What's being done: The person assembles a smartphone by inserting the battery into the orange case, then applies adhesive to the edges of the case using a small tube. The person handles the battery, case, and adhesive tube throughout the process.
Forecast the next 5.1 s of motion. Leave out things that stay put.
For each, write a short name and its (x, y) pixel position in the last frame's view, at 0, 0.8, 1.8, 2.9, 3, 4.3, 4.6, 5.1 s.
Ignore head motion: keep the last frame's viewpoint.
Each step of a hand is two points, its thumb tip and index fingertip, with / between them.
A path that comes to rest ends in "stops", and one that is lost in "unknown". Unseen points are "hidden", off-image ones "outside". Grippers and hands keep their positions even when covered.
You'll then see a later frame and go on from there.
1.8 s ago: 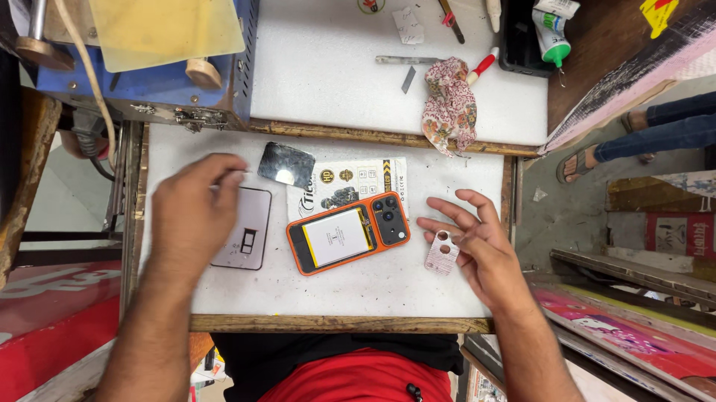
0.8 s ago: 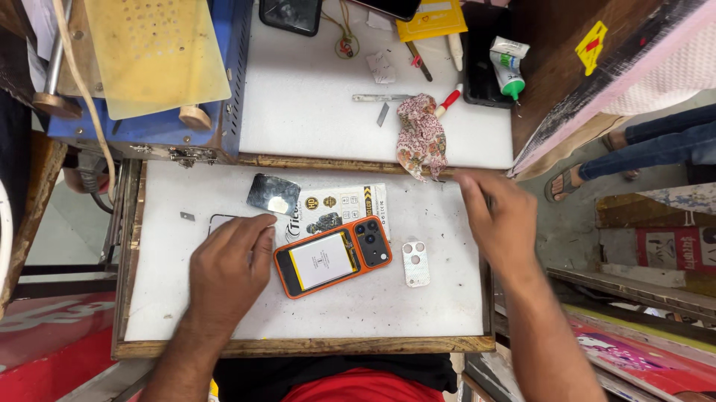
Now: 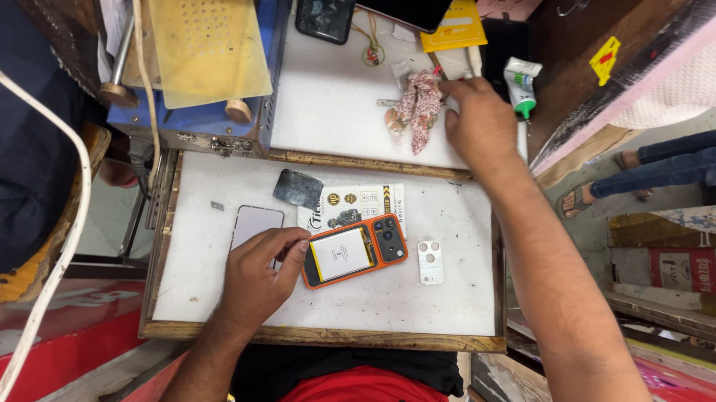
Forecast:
red and white screwdriver: (448, 111) (394, 187) (380, 219) (260, 285) (248, 272) (407, 235) (421, 239) hidden
floral cloth rag: (417, 108) (423, 80) stops
left hand: (304, 242)/(304, 233) (365, 236)/(367, 203) (391, 234)/(375, 188) (282, 295)/(237, 256) (271, 282)/(224, 248) (409, 246)/(417, 216) (419, 250)/(452, 241) (421, 247)/(456, 232)
right hand: (450, 112)/(446, 89) (398, 197)/(394, 165) (405, 249)/(408, 229) (248, 158)/(279, 144) (271, 158)/(299, 150) (416, 250)/(410, 233) (427, 243)/(421, 228) (409, 260)/(423, 231)

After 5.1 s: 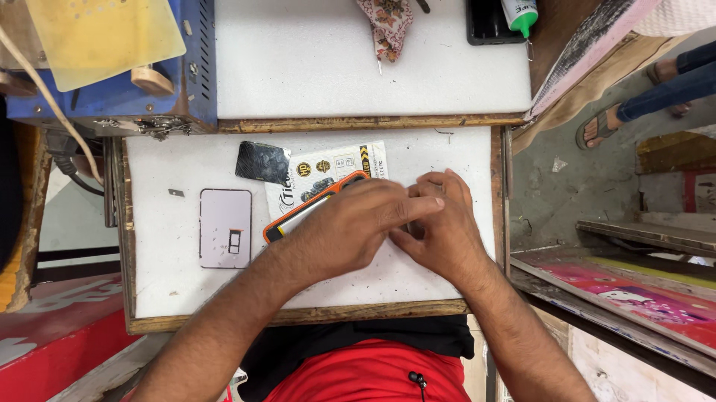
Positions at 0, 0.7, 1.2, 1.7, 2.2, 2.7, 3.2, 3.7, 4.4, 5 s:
orange smartphone with exposed battery: (322, 216) (322, 216) (322, 216) (327, 224) (335, 220) (334, 220) (338, 230) (340, 226) (357, 244) (349, 259)
red and white screwdriver: hidden hidden (303, 206) (304, 222) (305, 236) (312, 244) (336, 282) (319, 265) (341, 300) (336, 238)
left hand: (398, 220)/(435, 200) (399, 227)/(435, 204) (314, 224)/(318, 179) (326, 265)/(309, 216) (328, 265)/(301, 207) (332, 263)/(303, 219) (317, 273)/(317, 245) (315, 268)/(304, 221) (333, 289)/(334, 255) (354, 243)/(353, 244)
right hand: (394, 232)/(405, 198) (383, 259)/(391, 242) (365, 248)/(373, 237) (370, 251)/(360, 228) (386, 235)/(380, 235) (438, 234)/(419, 232) (499, 192)/(504, 184) (385, 243)/(385, 229) (450, 217)/(451, 192) (361, 266)/(369, 205)

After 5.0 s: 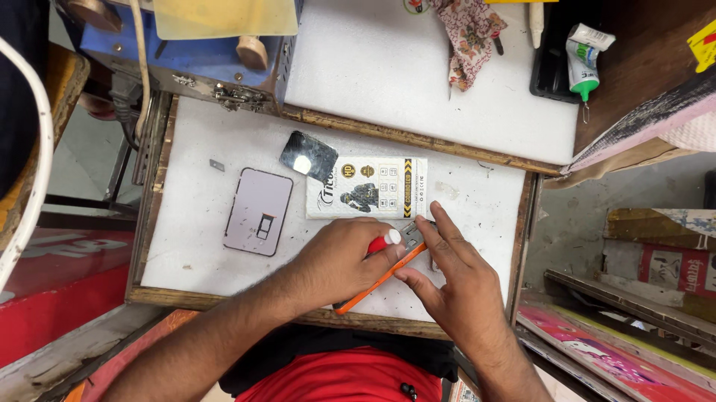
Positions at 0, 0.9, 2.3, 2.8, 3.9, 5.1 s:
orange smartphone with exposed battery: (383, 266) (371, 251) (362, 242) (367, 232) stops
red and white screwdriver: (378, 243) (67, 218) (213, 268) (335, 250) (340, 240) (424, 229)
left hand: (399, 252)/(392, 252) (102, 200)/(82, 202) (225, 273)/(224, 255) (351, 257)/(338, 212) (355, 251)/(343, 201) (429, 241)/(424, 214)
right hand: (396, 275)/(419, 219) (397, 245)/(399, 231) (362, 285)/(336, 212) (408, 260)/(384, 204) (410, 256)/(387, 205) (430, 262)/(436, 235)

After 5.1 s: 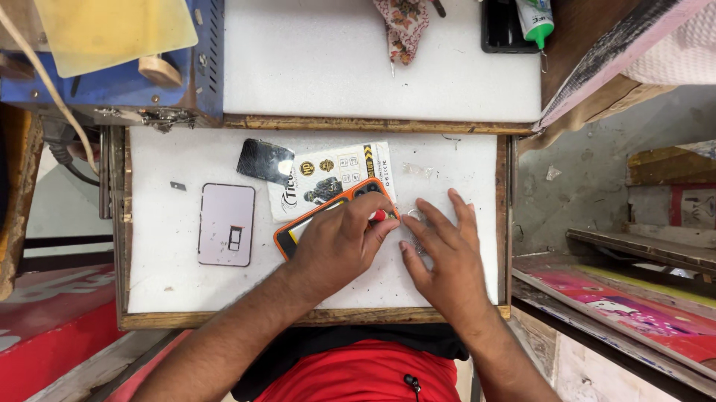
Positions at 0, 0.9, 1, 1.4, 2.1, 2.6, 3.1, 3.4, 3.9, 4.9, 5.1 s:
red and white screwdriver: (381, 216) (413, 227) (413, 219) (405, 218) (196, 212) (214, 209) (147, 234) (135, 254) (145, 256) (147, 257) (163, 249)
left hand: (393, 226)/(376, 201) (410, 236)/(440, 232) (407, 236)/(446, 221) (406, 237)/(444, 226) (218, 214)/(159, 184) (239, 213)/(182, 179) (170, 235)/(109, 204) (157, 254)/(93, 226) (166, 254)/(105, 233) (171, 256)/(106, 236) (191, 247)/(122, 227)

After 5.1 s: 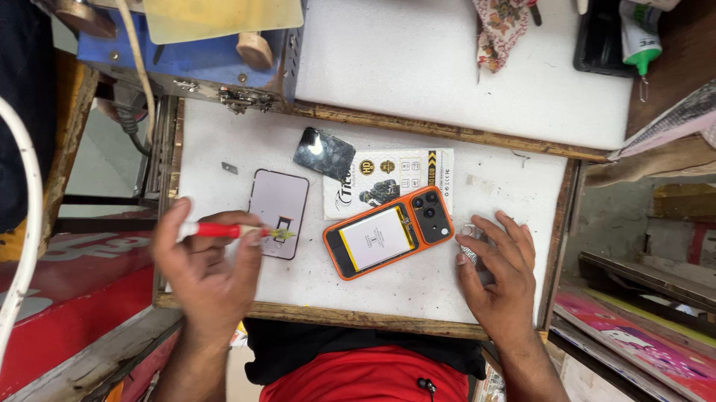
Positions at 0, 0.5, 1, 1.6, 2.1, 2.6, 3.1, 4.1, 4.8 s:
red and white screwdriver: (229, 230) (280, 217) (204, 233) (186, 237) (270, 226) (277, 220) (277, 224) (280, 233) (309, 242)
left hand: (254, 231)/(196, 203) (304, 225)/(254, 186) (232, 228)/(165, 207) (207, 229)/(142, 214) (299, 228)/(241, 197) (307, 225)/(253, 191) (304, 225)/(249, 194) (310, 231)/(267, 212) (327, 250)/(314, 241)
right hand: (460, 257)/(459, 241) (461, 258)/(460, 240) (457, 260)/(456, 242) (338, 304)/(324, 285) (331, 306)/(319, 275) (320, 306)/(312, 271) (317, 302)/(310, 266) (330, 297)/(322, 273) (334, 294)/(327, 271)

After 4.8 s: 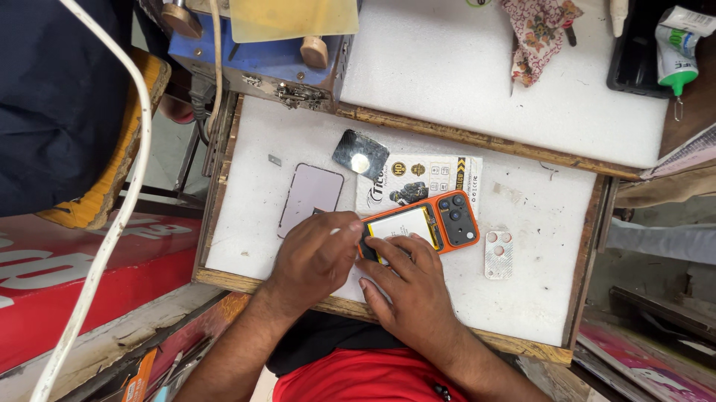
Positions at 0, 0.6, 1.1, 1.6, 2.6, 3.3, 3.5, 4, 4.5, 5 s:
red and white screwdriver: (349, 229) hidden hidden hidden hidden hidden hidden (249, 206) (282, 201) (335, 168)
left hand: (363, 240)/(355, 226) (359, 238)/(371, 214) (356, 244)/(377, 221) (351, 240)/(366, 218) (365, 211)/(387, 186) (365, 216)/(382, 191) (359, 207)/(365, 183) (262, 206)/(223, 182) (303, 203)/(255, 164) (356, 176)/(316, 127)
right hand: (365, 285)/(360, 262) (367, 283)/(361, 262) (395, 280)/(385, 246) (389, 278)/(385, 252) (376, 304)/(373, 281) (383, 302)/(378, 282) (383, 300)/(379, 280) (391, 299)/(384, 289) stops

